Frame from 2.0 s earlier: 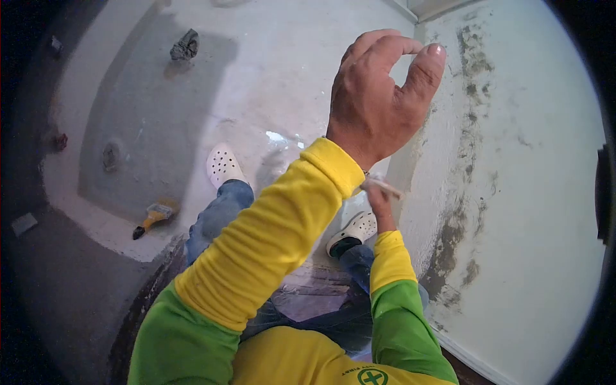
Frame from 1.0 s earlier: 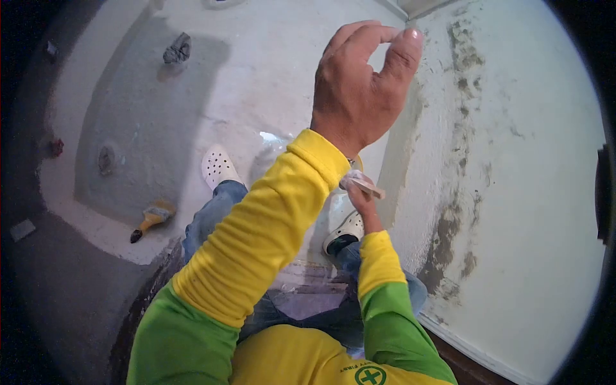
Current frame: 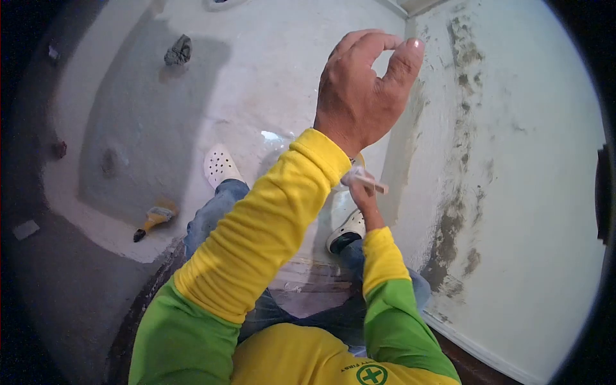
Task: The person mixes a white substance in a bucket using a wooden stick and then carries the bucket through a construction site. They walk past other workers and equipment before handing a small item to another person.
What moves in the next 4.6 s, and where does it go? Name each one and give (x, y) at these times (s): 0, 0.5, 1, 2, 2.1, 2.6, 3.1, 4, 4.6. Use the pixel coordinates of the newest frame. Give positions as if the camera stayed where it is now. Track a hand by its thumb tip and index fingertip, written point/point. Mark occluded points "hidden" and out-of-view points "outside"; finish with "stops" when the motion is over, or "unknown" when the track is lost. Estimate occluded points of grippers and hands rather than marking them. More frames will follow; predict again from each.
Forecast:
wooden stirring stick: (367, 182) (369, 184) (385, 203) (338, 116) (339, 129) (357, 171) (355, 151) (362, 156) (354, 182)
left hand: (418, 55)/(397, 48) (386, 183)/(390, 150) (383, 211)/(386, 193) (352, 111)/(350, 110) (353, 127)/(352, 126) (368, 160)/(369, 155) (362, 156)/(360, 151) (367, 160)/(362, 159) (360, 180)/(357, 178)
right hand: (352, 177)/(350, 176) (364, 186)/(371, 171) (475, 203)/(482, 191) (468, 191)/(469, 186) (468, 188)/(470, 182) (497, 210)/(492, 202) (500, 216)/(496, 208) (504, 218)/(500, 209) (506, 218)/(501, 209)

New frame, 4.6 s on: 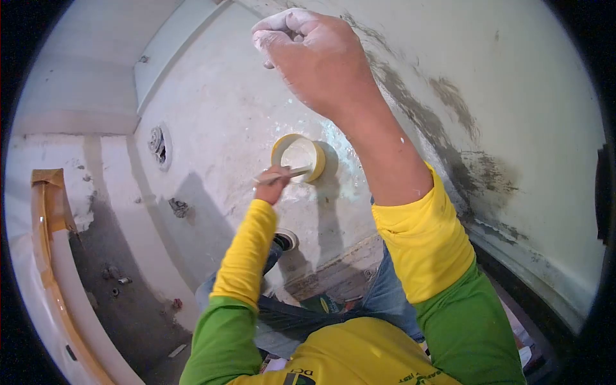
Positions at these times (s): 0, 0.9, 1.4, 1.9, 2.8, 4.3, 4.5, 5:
wooden stirring stick: (281, 175) (259, 158) (264, 155) (266, 154) (265, 161) (270, 154) (263, 148) (265, 150)
left hand: (283, 168)/(281, 168) (259, 155)/(261, 154) (266, 152)/(267, 154) (265, 161)/(265, 158) (267, 159)/(268, 160) (278, 154)/(279, 153) (269, 145)/(269, 147) (277, 156)/(275, 154)
right hand: (263, 40)/(265, 39) (271, 26)/(270, 29) (265, 31)/(266, 33) (266, 31)/(265, 32) (258, 36)/(257, 39) (272, 25)/(271, 28) (278, 32)/(274, 31) (267, 30)/(268, 35)

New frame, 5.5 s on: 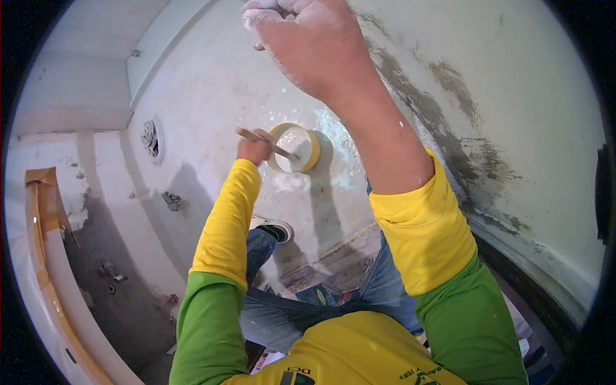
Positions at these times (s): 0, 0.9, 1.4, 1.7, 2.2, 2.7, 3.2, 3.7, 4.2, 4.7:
wooden stirring stick: (267, 144) (254, 162) (273, 148) (266, 130) (233, 151) (243, 135) (250, 144) (243, 140) (262, 159) (244, 162)
left hand: (270, 144)/(269, 143) (260, 157)/(259, 157) (282, 150)/(287, 144) (268, 137)/(266, 133) (231, 153)/(235, 150) (245, 135)/(247, 134) (249, 143)/(250, 145) (240, 146)/(238, 147) (263, 161)/(263, 160) (249, 161)/(244, 153)
right hand: (265, 2)/(262, 9) (272, 7)/(270, 12) outside/(269, 4) (270, 7)/(269, 12) (275, 1)/(269, 8) (268, 12)/(268, 15) (266, 10)/(264, 13) (260, 13)/(259, 16) (263, 11)/(263, 13) (273, 168)/(262, 153)

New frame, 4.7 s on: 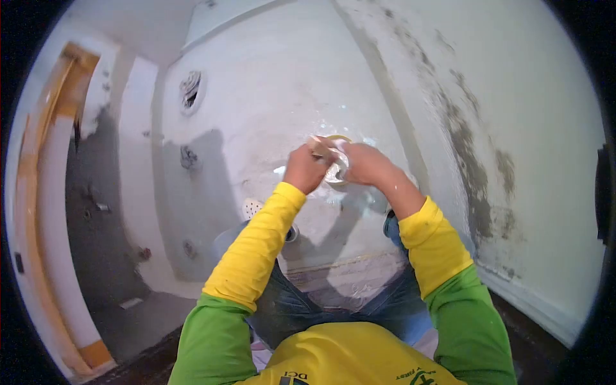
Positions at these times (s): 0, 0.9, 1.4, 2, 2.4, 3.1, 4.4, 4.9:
wooden stirring stick: (325, 154) (348, 142) (349, 146) (331, 164) (344, 146) (321, 138) (341, 164) (331, 161)
left hand: (336, 156)/(330, 147) (184, 113)/(190, 106) (142, 132)/(155, 121) (149, 119)/(163, 111) (145, 124)/(158, 115) (167, 111)/(177, 102) (142, 124)/(153, 117) (138, 129)/(149, 122)
right hand: (348, 171)/(340, 154) (333, 149)/(336, 150) (335, 153)/(340, 151) (315, 166)/(321, 166) (331, 151)/(339, 149) (307, 144)/(311, 140) (330, 168)/(333, 165) (319, 171)/(322, 167)

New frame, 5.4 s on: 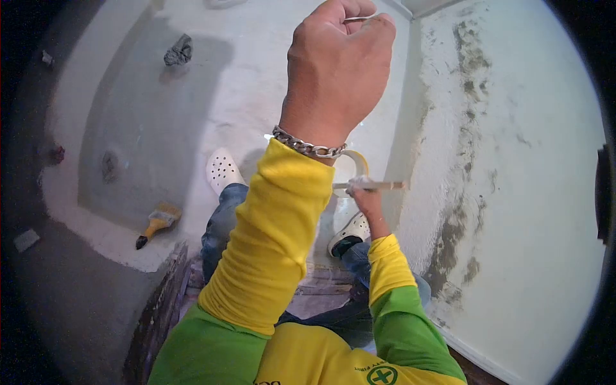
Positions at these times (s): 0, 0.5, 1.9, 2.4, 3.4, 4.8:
wooden stirring stick: (366, 186) (394, 184) (395, 173) (388, 171) (387, 204) (366, 175)
left hand: (392, 21)/(367, 19) (390, 21)/(374, 18) (426, 55)/(405, 40) (440, 85)/(413, 65) (437, 71)/(412, 55) (418, 119)/(400, 99)
right hand: (355, 184)/(355, 182) (386, 184)/(384, 180) (377, 171)/(379, 167) (371, 171)/(374, 170) (375, 200)/(377, 196) (360, 171)/(361, 171)

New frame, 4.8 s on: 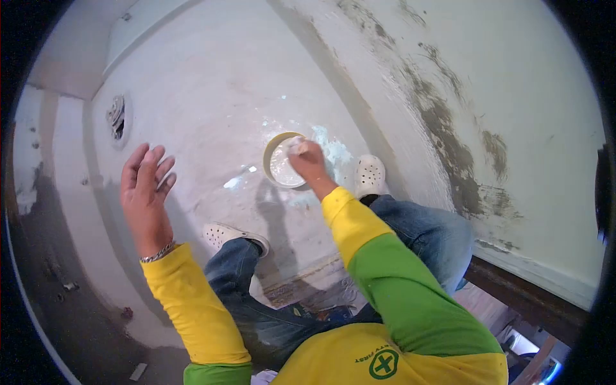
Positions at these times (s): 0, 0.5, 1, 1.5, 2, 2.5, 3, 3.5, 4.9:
wooden stirring stick: (298, 148) (287, 162) (294, 168) (304, 147) (307, 142) (309, 142) (302, 146) (298, 151) (294, 149)
left hand: (146, 157)/(147, 146) (192, 141)/(186, 135) (179, 130)/(177, 125) (139, 160)/(144, 152) (121, 170)/(129, 158) (117, 172)/(125, 159) (117, 170)/(125, 157) (115, 167)/(121, 156) (111, 169)/(119, 157)
right hand: (288, 152)/(291, 150) (285, 165)/(285, 159) (290, 178)/(287, 167) (294, 160)/(293, 156) (297, 152)/(295, 148) (298, 153)/(297, 150) (290, 159)/(289, 159) (287, 161)/(287, 157) (283, 158)/(283, 154)

